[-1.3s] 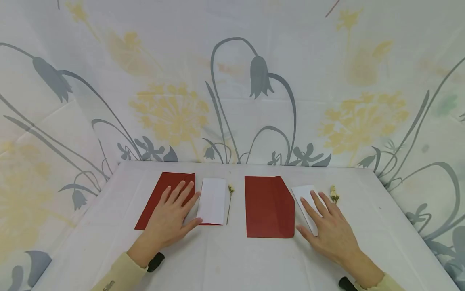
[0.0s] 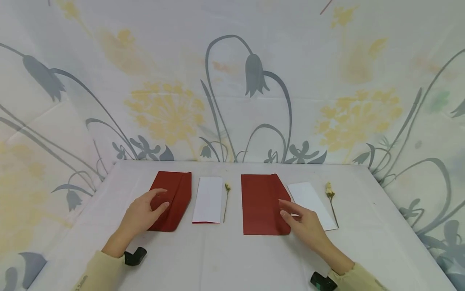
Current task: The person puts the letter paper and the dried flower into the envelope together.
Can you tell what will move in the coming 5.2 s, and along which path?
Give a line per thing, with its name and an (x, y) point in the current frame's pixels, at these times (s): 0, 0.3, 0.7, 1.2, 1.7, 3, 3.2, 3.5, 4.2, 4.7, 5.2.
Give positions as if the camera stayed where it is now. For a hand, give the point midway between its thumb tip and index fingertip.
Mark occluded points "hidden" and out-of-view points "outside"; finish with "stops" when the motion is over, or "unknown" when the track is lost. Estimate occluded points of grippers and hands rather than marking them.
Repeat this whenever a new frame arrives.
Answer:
left hand: (169, 197) (171, 202) (173, 209) stops
right hand: (281, 206) (275, 205) (265, 204) (248, 203) (223, 203) (179, 210) (180, 213) (182, 217) stops

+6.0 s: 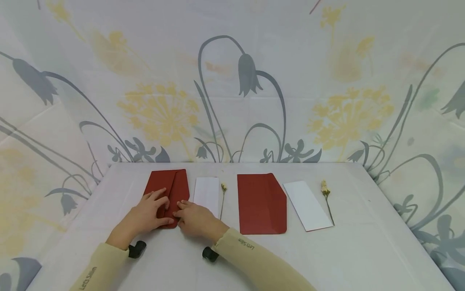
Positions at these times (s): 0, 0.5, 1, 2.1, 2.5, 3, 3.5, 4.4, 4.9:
right hand: (180, 218) (180, 214) (195, 198) (212, 197) (212, 200) (211, 201) (209, 200) (212, 194) (213, 194)

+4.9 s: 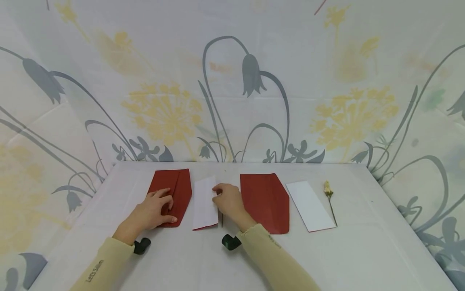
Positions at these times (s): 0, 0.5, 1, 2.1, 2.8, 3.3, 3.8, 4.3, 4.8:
folded white letter paper: (206, 202) (205, 204) (206, 201) (194, 191) (187, 194) (185, 193) (183, 194) (181, 194) (179, 195)
right hand: (216, 193) (216, 196) (217, 193) (205, 186) (199, 189) (197, 189) (194, 189) (189, 191) (187, 190)

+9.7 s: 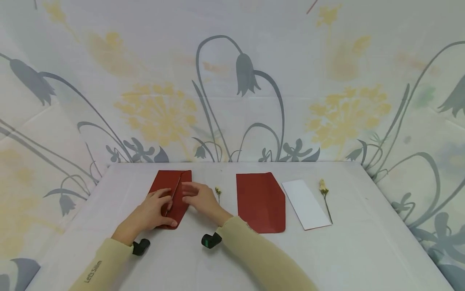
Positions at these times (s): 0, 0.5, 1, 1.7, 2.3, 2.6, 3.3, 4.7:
right hand: (185, 190) (201, 189) (218, 191) (220, 202) (217, 209) (217, 204) (218, 202) (220, 200)

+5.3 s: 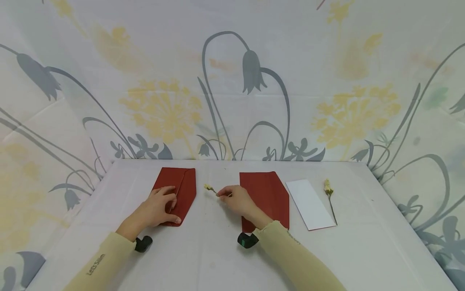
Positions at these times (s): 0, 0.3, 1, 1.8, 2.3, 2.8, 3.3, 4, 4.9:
dried yellow flower: (220, 197) (220, 197) (208, 194) (192, 187) (187, 188) (181, 188) (183, 189) (177, 193) hidden
right hand: (222, 197) (220, 195) (207, 190) (195, 186) (190, 184) (184, 186) (185, 187) (180, 189) (179, 193)

